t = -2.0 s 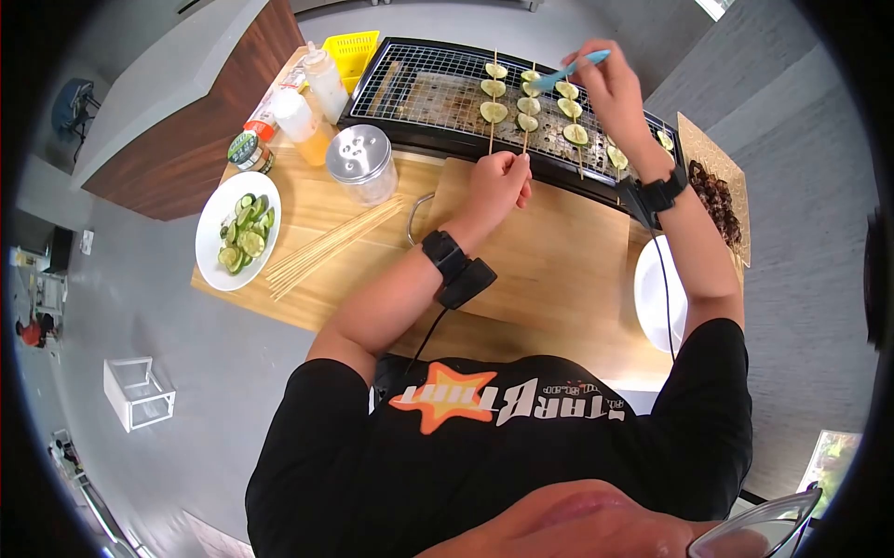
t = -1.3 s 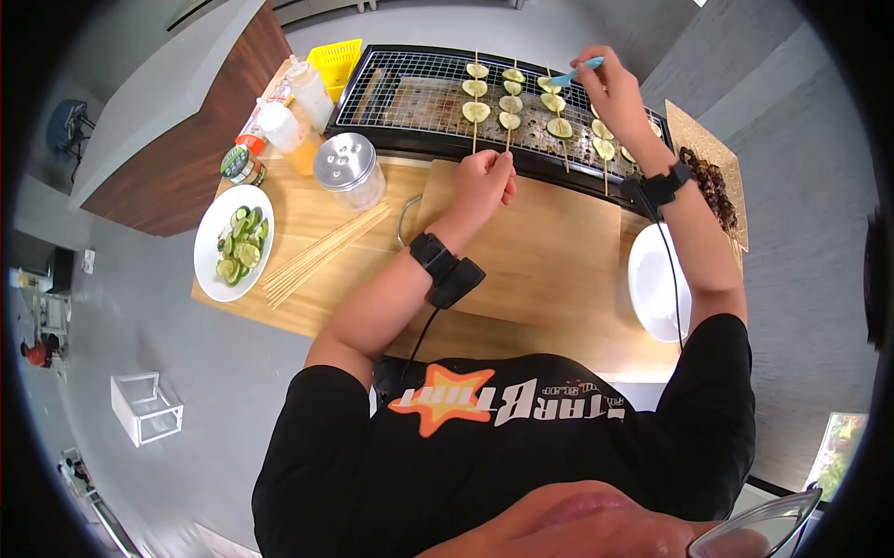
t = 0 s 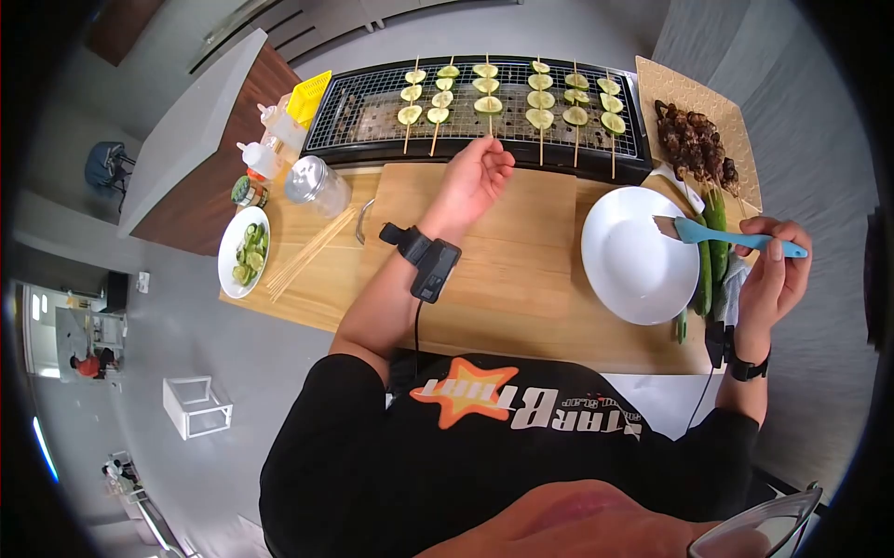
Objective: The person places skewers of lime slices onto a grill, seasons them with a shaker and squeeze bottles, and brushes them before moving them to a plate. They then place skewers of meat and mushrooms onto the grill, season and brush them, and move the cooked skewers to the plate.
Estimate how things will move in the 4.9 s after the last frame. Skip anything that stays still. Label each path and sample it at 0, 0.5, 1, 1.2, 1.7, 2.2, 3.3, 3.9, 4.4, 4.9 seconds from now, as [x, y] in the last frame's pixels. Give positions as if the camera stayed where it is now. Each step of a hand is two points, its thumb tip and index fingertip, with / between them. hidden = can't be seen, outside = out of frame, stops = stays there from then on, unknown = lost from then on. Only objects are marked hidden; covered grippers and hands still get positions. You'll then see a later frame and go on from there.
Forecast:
light blue basting brush: [726, 237] [692, 165] [492, 35] [489, 48] [483, 82] [549, 57] [596, 74] [528, 49] [531, 84] [588, 231]
skewer of four lime slices: [541, 102] [541, 102] [541, 102] [541, 102] [541, 102] [541, 102] [502, 94] [514, 101] [507, 97] [504, 97]
left hand: [486, 137]/[495, 148] [479, 145]/[482, 164] [471, 147]/[479, 164] [467, 146]/[476, 162] [461, 147]/[474, 160] [503, 160]/[516, 177] [507, 147]/[508, 165] [509, 155]/[509, 171] [502, 151]/[503, 166] [501, 150]/[506, 171]
right hand: [777, 239]/[776, 225] [736, 161]/[729, 140] [499, 22]/[494, 20] [493, 34]/[491, 37] [490, 59]/[489, 62] [554, 38]/[551, 38] [619, 44]/[611, 48] [539, 35]/[537, 34] [550, 68]/[546, 67] [646, 237]/[637, 225]

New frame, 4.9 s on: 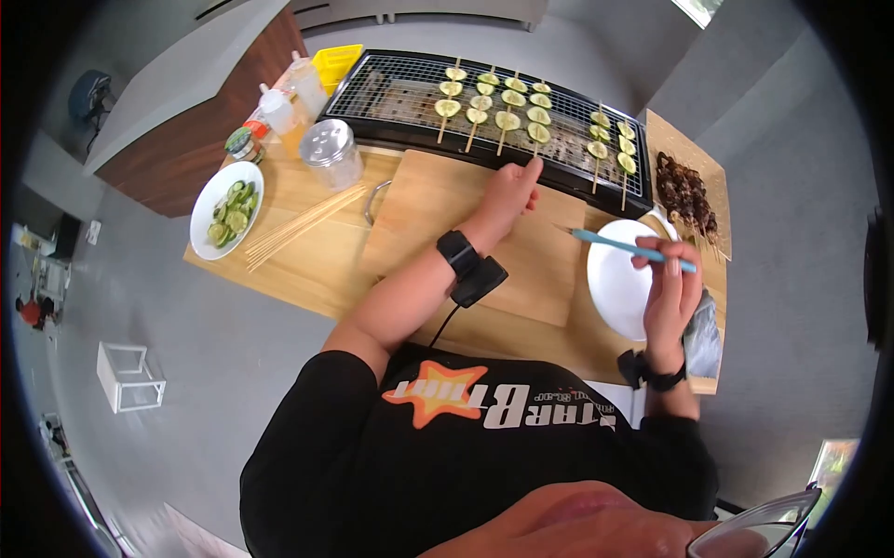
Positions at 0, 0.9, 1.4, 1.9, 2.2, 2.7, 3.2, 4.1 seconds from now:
light blue basting brush: [626, 247] [614, 280] [618, 289] [625, 297] [618, 293] [608, 284] [599, 284] [603, 299]
clear shaker with metal lid: [332, 153] [347, 142] [499, 69] [512, 76] [469, 60] [330, 148] [345, 145] [345, 145]
squeeze bottle with yellow liquid: [282, 116] [282, 116] [282, 116] [282, 116] [282, 116] [282, 116] [282, 116] [443, 88]
left hand: [540, 163]/[536, 183] [370, 147]/[334, 114] [487, 85]/[517, 61] [493, 91]/[525, 75] [470, 69]/[457, 25] [340, 157]/[307, 125] [302, 124]/[249, 112] [469, 106]/[495, 83]
right hand: [673, 259]/[667, 248] [669, 277]/[656, 269] [672, 283]/[660, 277] [672, 291]/[661, 284] [673, 287]/[661, 280] [664, 278]/[650, 269] [657, 272]/[641, 264] [661, 279]/[644, 275]

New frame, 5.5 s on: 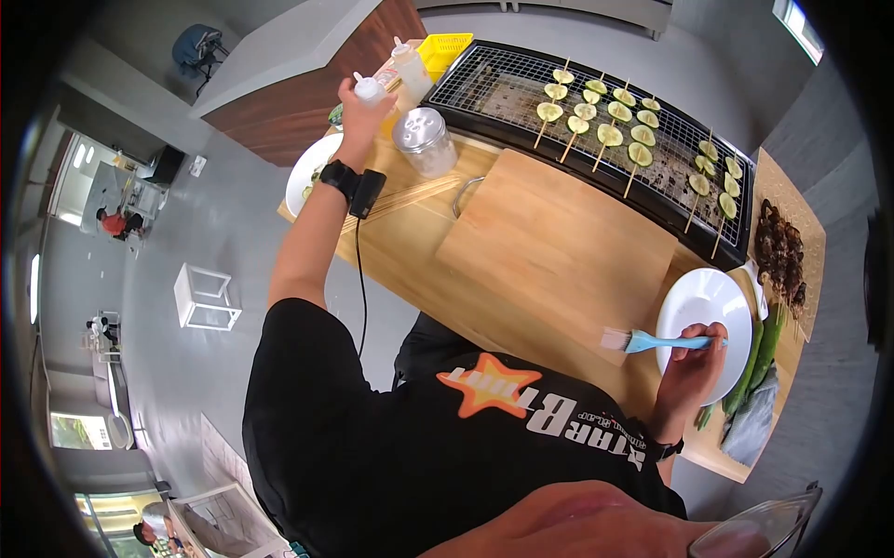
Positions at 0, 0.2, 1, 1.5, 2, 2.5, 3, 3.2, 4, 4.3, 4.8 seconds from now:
light blue basting brush: [664, 342] [663, 340] [666, 357] [669, 357] [666, 355] [662, 347] [670, 352] [672, 356] [668, 361] [667, 363] [738, 252]
translucent white squeeze bottle: [412, 71] [412, 71] [477, 49] [558, 63] [402, 52] [404, 72] stops
skewer of three green-rimmed lime slices: [703, 172] [703, 172] [703, 172] [703, 172] [703, 172] [703, 172] [703, 172] [703, 172] [682, 157] stops
left hand: [388, 94]/[348, 78] [414, 76]/[356, 41] [491, 62]/[501, 33] [585, 83]/[598, 59] [423, 47]/[407, 38] [422, 66]/[394, 62] [662, 185]/[658, 195] [691, 219]/[692, 250] [669, 204]/[666, 223] [663, 202]/[661, 222] [657, 203]/[661, 224]
right hand: [723, 339]/[710, 327] [723, 335]/[709, 326] [728, 348]/[713, 340] [731, 351]/[717, 343] [728, 350]/[713, 342] [723, 340]/[708, 331] [729, 353]/[721, 340] [731, 355]/[720, 344] unknown

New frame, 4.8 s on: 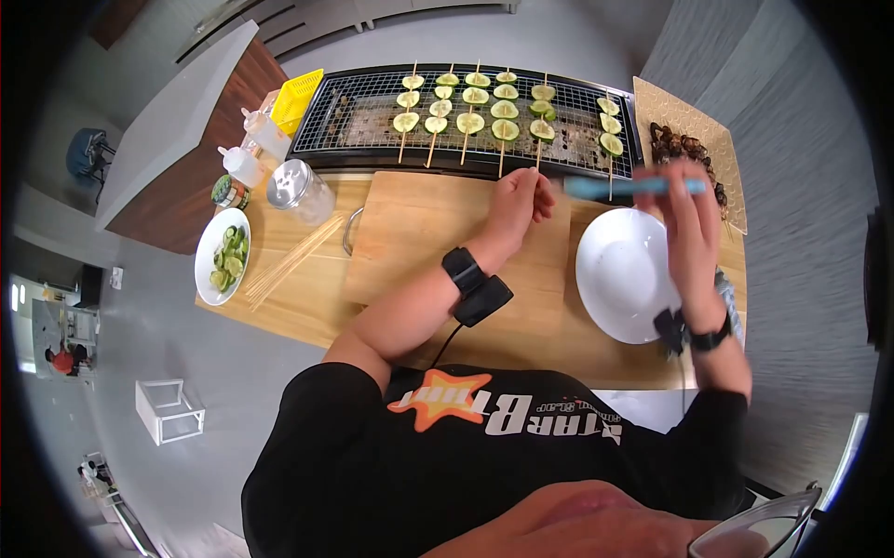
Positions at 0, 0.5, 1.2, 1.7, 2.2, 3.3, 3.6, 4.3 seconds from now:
light blue basting brush: [626, 187] [564, 83] [596, 88] [553, 88] [554, 116] [734, 310] [731, 308] [663, 152]
skewer of three pale lime slices: [610, 126] [610, 126] [610, 126] [610, 126] [610, 126] [610, 126] [572, 105] [569, 116]
left hand: [534, 170]/[546, 188] [535, 170]/[547, 188] [546, 174]/[548, 191] [541, 171]/[543, 192] [538, 170]/[543, 191] [609, 181]/[613, 198] [592, 163]/[593, 180] [576, 179]/[579, 200]
right hand: [678, 178]/[662, 173] [576, 73]/[576, 70] [625, 75]/[619, 73] [566, 83]/[565, 79] [574, 100]/[572, 98] [777, 333]/[774, 316] [776, 328]/[771, 312] [697, 163]/[686, 150]

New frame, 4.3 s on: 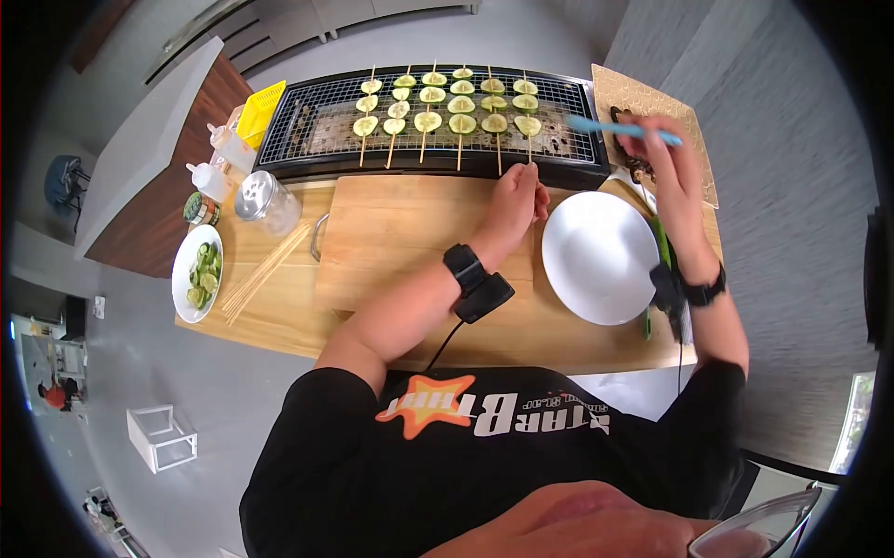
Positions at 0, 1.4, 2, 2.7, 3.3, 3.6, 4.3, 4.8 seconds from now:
light blue basting brush: [617, 128] [638, 136] [546, 91] [593, 126] [639, 254] [548, 270] [433, 243] [434, 242]
skewer of three pale lime slices: [525, 106] [540, 94] [527, 106] stops
left hand: [535, 165]/[539, 187] [537, 166]/[537, 180] [538, 168]/[535, 187] [535, 167]/[534, 188] [525, 167]/[528, 195] [539, 260]/[563, 285] [459, 234]/[463, 280] [461, 237]/[464, 282]
right hand: [653, 135]/[641, 124] [684, 137]/[670, 132] [569, 83]/[563, 84] [625, 133]/[615, 123] [661, 300]/[660, 279] [549, 338]/[549, 306] [549, 182]/[550, 164] [540, 168]/[530, 171]

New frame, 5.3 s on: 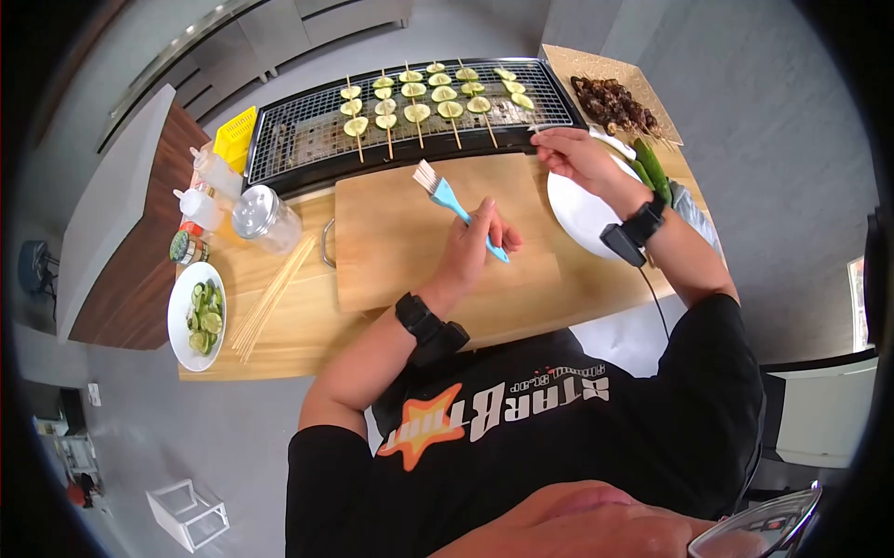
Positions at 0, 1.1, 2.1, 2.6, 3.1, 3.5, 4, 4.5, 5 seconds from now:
skewer of four lime slices: [444, 96] [444, 96] [444, 96] [444, 96] [444, 96] [444, 96] [514, 87] [635, 160] [611, 190]
skewer of three green-rimmed lime slices: [475, 95] [475, 95] [627, 155] [615, 187] [603, 191] stops
skewer of three pale lime slices: [515, 89] [596, 192] stops
right hand: [542, 138]/[533, 141] [597, 171]/[594, 179] [671, 202]/[675, 212] [673, 217]/[673, 216] [627, 183]/[631, 184] [468, 135]/[465, 152] [577, 143]/[569, 155] [690, 200]/[686, 197] [671, 222]/[667, 213]

